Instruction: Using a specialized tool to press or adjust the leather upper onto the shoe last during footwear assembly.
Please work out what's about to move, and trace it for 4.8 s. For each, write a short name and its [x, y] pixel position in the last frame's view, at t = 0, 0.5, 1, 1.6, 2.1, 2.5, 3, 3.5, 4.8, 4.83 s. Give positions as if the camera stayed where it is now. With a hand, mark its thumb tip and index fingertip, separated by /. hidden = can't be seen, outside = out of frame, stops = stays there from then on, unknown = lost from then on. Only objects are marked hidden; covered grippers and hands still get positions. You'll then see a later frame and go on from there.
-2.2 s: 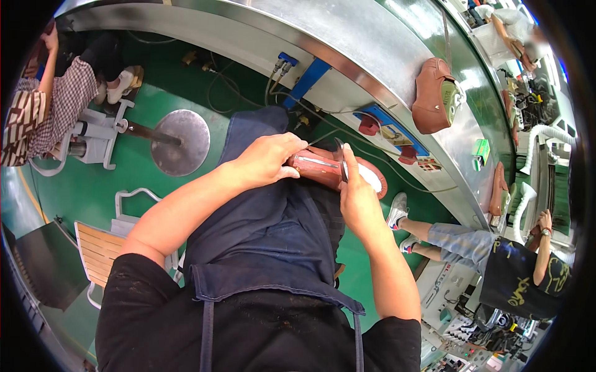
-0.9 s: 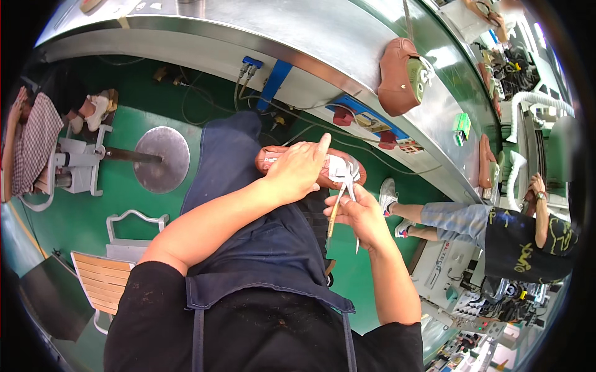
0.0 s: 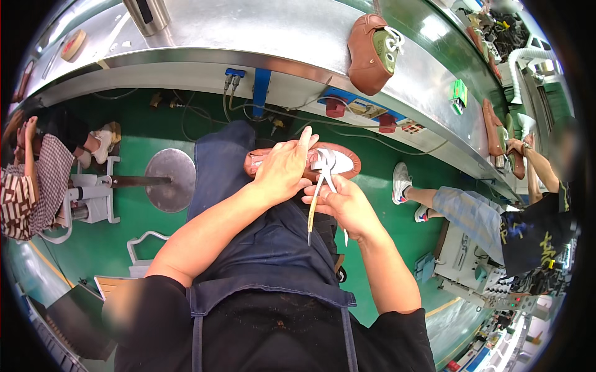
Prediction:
brown leather loafer on green last: [305, 162] [307, 161] [307, 162] [304, 167] [288, 201] [284, 200] [277, 200] [273, 204] [280, 205] [283, 205]
metal lasting pliers: [325, 179] [325, 177] [358, 133] [328, 159] [348, 180] [313, 210] [314, 186] [311, 195] [328, 215] [330, 220]
left hand: [305, 181]/[310, 127] [308, 182]/[318, 138] [307, 184]/[318, 142] [306, 185]/[308, 137] [302, 217]/[291, 160] [288, 219]/[283, 197] [285, 220]/[280, 197] [286, 213]/[284, 193] [274, 225]/[292, 172] [274, 226]/[296, 176]
right hand: [322, 188]/[314, 181] [324, 188]/[323, 185] [350, 160]/[356, 119] [337, 173]/[332, 134] [341, 202]/[348, 171] [316, 230]/[317, 196] [313, 217]/[310, 188] [313, 214]/[312, 185] [340, 234]/[330, 200] [340, 243]/[327, 208]

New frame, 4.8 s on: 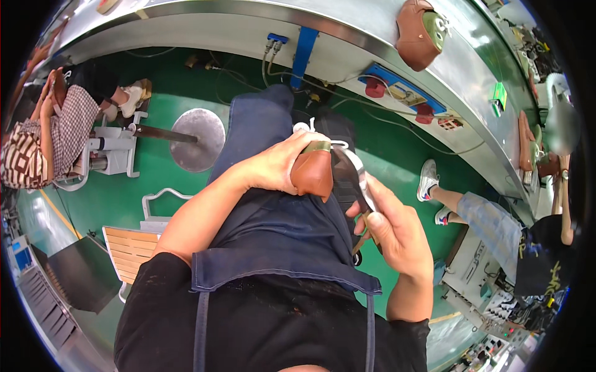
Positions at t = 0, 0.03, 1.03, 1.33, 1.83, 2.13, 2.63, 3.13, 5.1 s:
brown leather loafer on green last: [313, 167] [316, 168] [323, 174] [335, 207] [413, 188] [497, 124] [470, 67] stops
brown leather loafer on green last: [420, 34] [420, 34] [420, 34] [420, 34] [420, 34] [420, 34] [422, 22] [342, 88] [301, 158]
metal lasting pliers: [361, 188] [363, 192] [386, 173] [364, 209] [428, 214] [498, 160] [475, 89] [419, 95] [338, 147]
left hand: [300, 192]/[330, 139] [300, 193]/[333, 144] [314, 198]/[334, 150] [325, 208]/[360, 191] [394, 140]/[399, 74] [420, 86]/[400, 24] [420, 32]/[412, 13] [285, 56]/[305, 68] [298, 140]/[302, 118]
right hand: [370, 210]/[366, 173] [369, 219]/[362, 179] [367, 194]/[371, 180] [348, 213]/[356, 188] [424, 233]/[412, 192] [494, 151]/[494, 137] [451, 89]/[473, 94] [390, 138]/[430, 104] [318, 164]/[328, 146]

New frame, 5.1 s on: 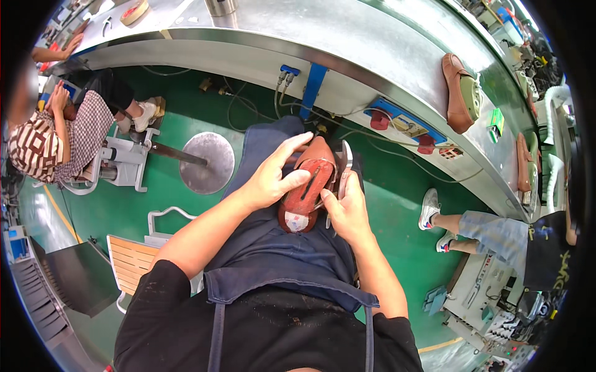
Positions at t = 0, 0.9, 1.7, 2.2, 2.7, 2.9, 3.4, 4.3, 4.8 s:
brown leather loafer on green last: [307, 184] [303, 189] [300, 190] [304, 191] [291, 237] [293, 225] [300, 186] [299, 186] [295, 182]
metal lasting pliers: [342, 174] [333, 197] [330, 182] [321, 224] [321, 279] [324, 264] [332, 196] [322, 172] [312, 193]
left hand: [305, 167]/[310, 147] [317, 166]/[320, 145] [314, 166]/[321, 140] [308, 210]/[321, 184] [300, 264]/[305, 252] [300, 248]/[305, 222] [314, 183]/[317, 145] [309, 167]/[310, 138] [299, 190]/[302, 155]
right hand: [323, 190]/[332, 173] [324, 215]/[318, 204] [318, 194]/[319, 196] [310, 232]/[320, 221] [305, 267]/[300, 252] [313, 258]/[310, 246] [325, 213]/[321, 196] [314, 189]/[321, 186] [310, 208]/[317, 198]

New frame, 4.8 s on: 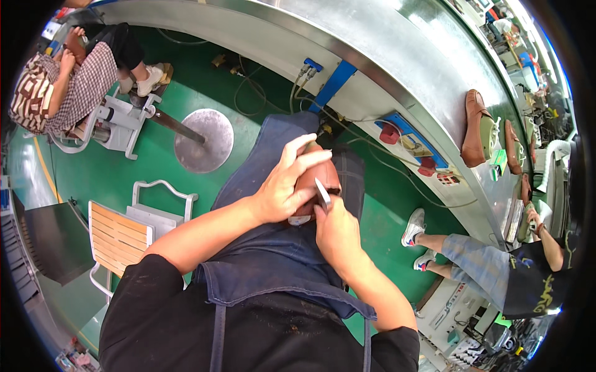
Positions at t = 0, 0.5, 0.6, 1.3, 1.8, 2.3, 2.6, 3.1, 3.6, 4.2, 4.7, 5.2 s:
brown leather loafer on green last: [312, 181] [314, 246] [314, 247] [313, 247] [310, 201] [305, 179] [297, 180] [294, 188] [294, 187] [296, 190] [302, 192] [339, 201]
metal lasting pliers: [322, 194] [320, 285] [320, 285] [320, 288] [320, 230] [313, 184] [318, 159] [316, 174] [339, 150] [321, 153] [361, 162] [378, 186]
left hand: [313, 190]/[326, 156] [309, 271]/[329, 262] [309, 272]/[329, 263] [313, 277]/[332, 258] [314, 222]/[328, 190] [307, 183]/[311, 145] [306, 149]/[320, 120] [316, 131]/[318, 136] [310, 147]/[320, 139] [313, 165]/[325, 140] [318, 170]/[325, 140] [322, 228]/[321, 189]
right hand: [317, 210]/[326, 201] [318, 270]/[319, 262] [318, 270]/[319, 262] [320, 279]/[325, 274] [322, 234]/[324, 229] [314, 197]/[320, 189] [316, 181]/[327, 171] [312, 188]/[314, 183] [342, 169]/[343, 146] [330, 175]/[331, 145] [339, 178]/[351, 164] [363, 198]/[364, 185]

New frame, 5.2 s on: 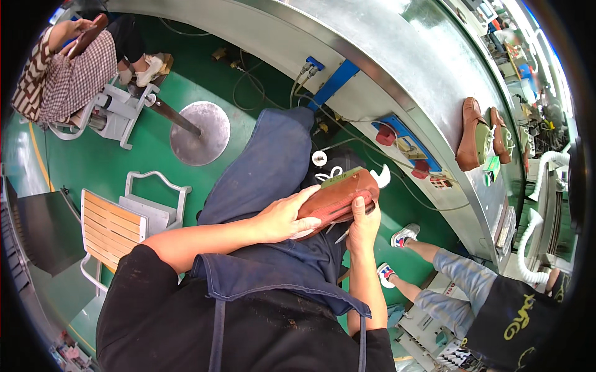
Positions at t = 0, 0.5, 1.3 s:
brown leather loafer on green last: [335, 199] [309, 188] [303, 186]
metal lasting pliers: [374, 186] [348, 164] [345, 178]
left hand: [318, 224]/[319, 186] [308, 182]/[307, 178] [292, 174]/[290, 179]
right hand: [359, 196]/[360, 184] [337, 154]/[329, 156] [338, 191]/[334, 182]

